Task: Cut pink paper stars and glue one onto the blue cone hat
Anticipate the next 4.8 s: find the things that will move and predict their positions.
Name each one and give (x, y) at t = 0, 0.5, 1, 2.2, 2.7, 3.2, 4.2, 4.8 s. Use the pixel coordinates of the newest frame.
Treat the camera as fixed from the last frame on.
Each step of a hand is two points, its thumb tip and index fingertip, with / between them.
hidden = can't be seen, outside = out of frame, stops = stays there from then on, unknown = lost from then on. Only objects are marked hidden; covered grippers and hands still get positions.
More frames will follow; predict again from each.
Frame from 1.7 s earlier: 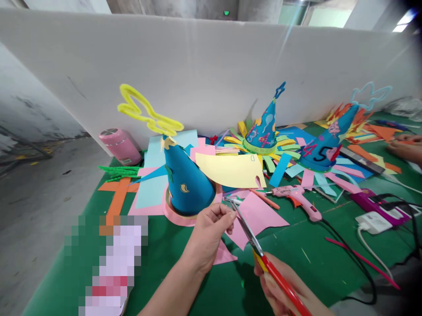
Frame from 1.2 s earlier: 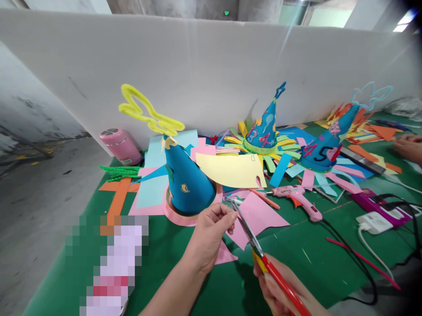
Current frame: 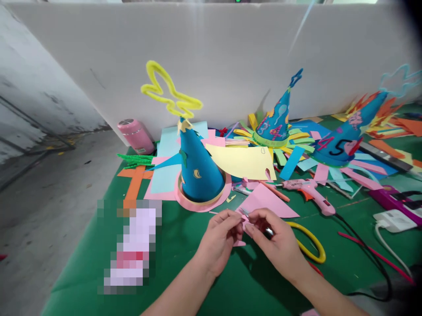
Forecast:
small pink paper star: (243, 220) (240, 215) (235, 215) (239, 219) (237, 223) (238, 225) (237, 223) (238, 221)
left hand: (241, 215)/(241, 223) (241, 216)/(242, 217) (236, 216)/(238, 217) (241, 219)/(240, 227) (236, 221)/(234, 231) (237, 222)/(236, 235) (237, 223)/(235, 235) (233, 224)/(233, 232)
right hand: (249, 226)/(248, 223) (243, 213)/(241, 217) (239, 216)/(239, 219) (242, 217)/(242, 221) (242, 223)/(239, 224) (242, 222)/(242, 227) stops

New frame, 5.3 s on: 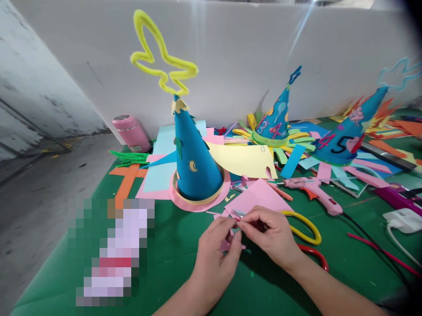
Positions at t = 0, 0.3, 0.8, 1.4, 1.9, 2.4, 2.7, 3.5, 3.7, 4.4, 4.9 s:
red and yellow scissors: (291, 231) (291, 231) (291, 231) (291, 231) (291, 231) (291, 231) (291, 231) (284, 227) (296, 219) (301, 213) (305, 209)
small pink paper star: (237, 223) (236, 224) (234, 223) (236, 222) (236, 223) (236, 222) (230, 223) (223, 221) (230, 225) (238, 221) (238, 218)
left hand: (241, 234)/(248, 227) (238, 229)/(242, 228) (234, 224)/(239, 227) (234, 221)/(235, 231) (234, 219)/(235, 234) (237, 223)/(235, 232) (232, 220)/(228, 226) (219, 226)/(223, 231) (232, 244)/(238, 253) (239, 228)/(244, 237) (243, 218)/(241, 231)
right hand: (240, 224)/(241, 229) (239, 225)/(238, 230) (239, 224)/(236, 231) (242, 217)/(245, 227) (239, 220)/(246, 228) (240, 215)/(243, 231) (257, 207)/(251, 207) (298, 225)/(291, 220) (308, 220)/(303, 216) (314, 216)/(310, 212) (259, 212)/(254, 202)

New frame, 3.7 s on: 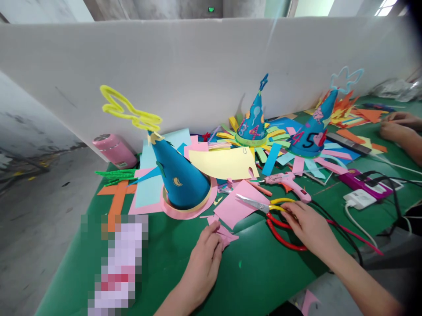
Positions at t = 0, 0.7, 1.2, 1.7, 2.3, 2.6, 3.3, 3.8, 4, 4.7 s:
red and yellow scissors: (274, 213) (280, 205) (266, 198) stops
small pink paper star: (218, 228) (223, 224) (222, 223) (225, 220) (221, 220) (223, 221) (225, 224) (223, 224) (233, 231) (221, 212)
left hand: (221, 245)/(227, 251) (224, 231)/(229, 238) (226, 222)/(225, 234) (223, 218)/(224, 222) (224, 223)/(219, 229) (224, 221)/(224, 234) (226, 222)/(224, 232) (226, 223)/(223, 232) (235, 230)/(232, 241) (222, 209)/(219, 219)
right hand: (284, 213)/(281, 209) (290, 208)/(287, 204) (239, 215)/(236, 206) (228, 215)/(232, 222) (224, 219)/(226, 220) (223, 216)/(230, 227) (228, 217)/(234, 231) (253, 216)/(253, 220) (240, 230)/(239, 234) (298, 190)/(299, 181)

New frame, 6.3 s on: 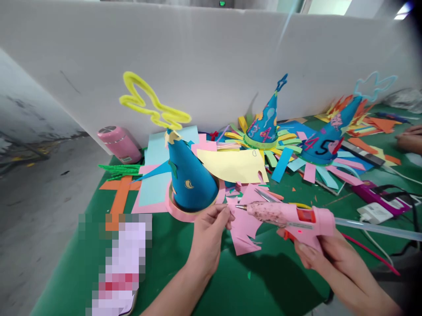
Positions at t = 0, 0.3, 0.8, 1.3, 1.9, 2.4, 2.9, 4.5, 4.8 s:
small pink paper star: (231, 206) (232, 207) (234, 206) (236, 209) (236, 209) (239, 211) (238, 209) stops
pink hot glue gun: (297, 219) (295, 222) (297, 219) (296, 219) (297, 221) (299, 218) (303, 223) (305, 227) (302, 224)
left hand: (230, 207)/(233, 213) (231, 208)/(234, 214) (233, 209)/(236, 215) (235, 211)/(238, 216) (235, 212)/(239, 216) (239, 214)/(242, 218) (235, 212)/(239, 216) (231, 208)/(234, 214) (233, 210)/(235, 217)
right hand: (301, 249)/(296, 250) (303, 253)/(290, 235) (303, 251)/(291, 232) (302, 249)/(290, 229) (303, 255)/(291, 231) (304, 249)/(292, 229) (306, 256)/(296, 228) (311, 260)/(300, 237) (306, 255)/(295, 232)

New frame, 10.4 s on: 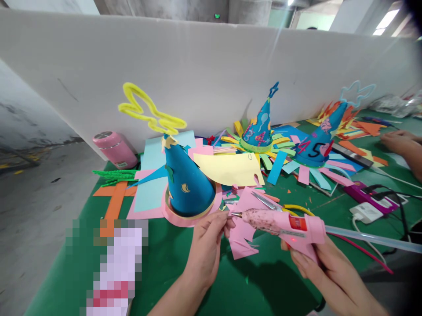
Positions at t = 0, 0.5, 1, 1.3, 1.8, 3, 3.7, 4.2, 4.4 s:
small pink paper star: (231, 212) (231, 212) (231, 212) (231, 211) (231, 210) (205, 221) (175, 219) (178, 215) (178, 215)
pink hot glue gun: (290, 226) (289, 227) (294, 226) (294, 226) (299, 218) (305, 198) (304, 207) stops
left hand: (228, 214)/(235, 221) (226, 214)/(234, 222) (228, 214)/(234, 220) (229, 214)/(234, 223) (228, 213)/(233, 223) (200, 228)/(205, 229) (172, 234)/(179, 222) (176, 230)/(181, 219) (176, 229)/(181, 219)
right hand: (297, 257)/(284, 236) (296, 257)/(283, 234) (299, 258)/(288, 237) (300, 258)/(289, 235) (302, 245)/(294, 236) (309, 200)/(310, 197) (219, 205)/(219, 186) (173, 189)/(190, 137) (173, 186)/(185, 140)

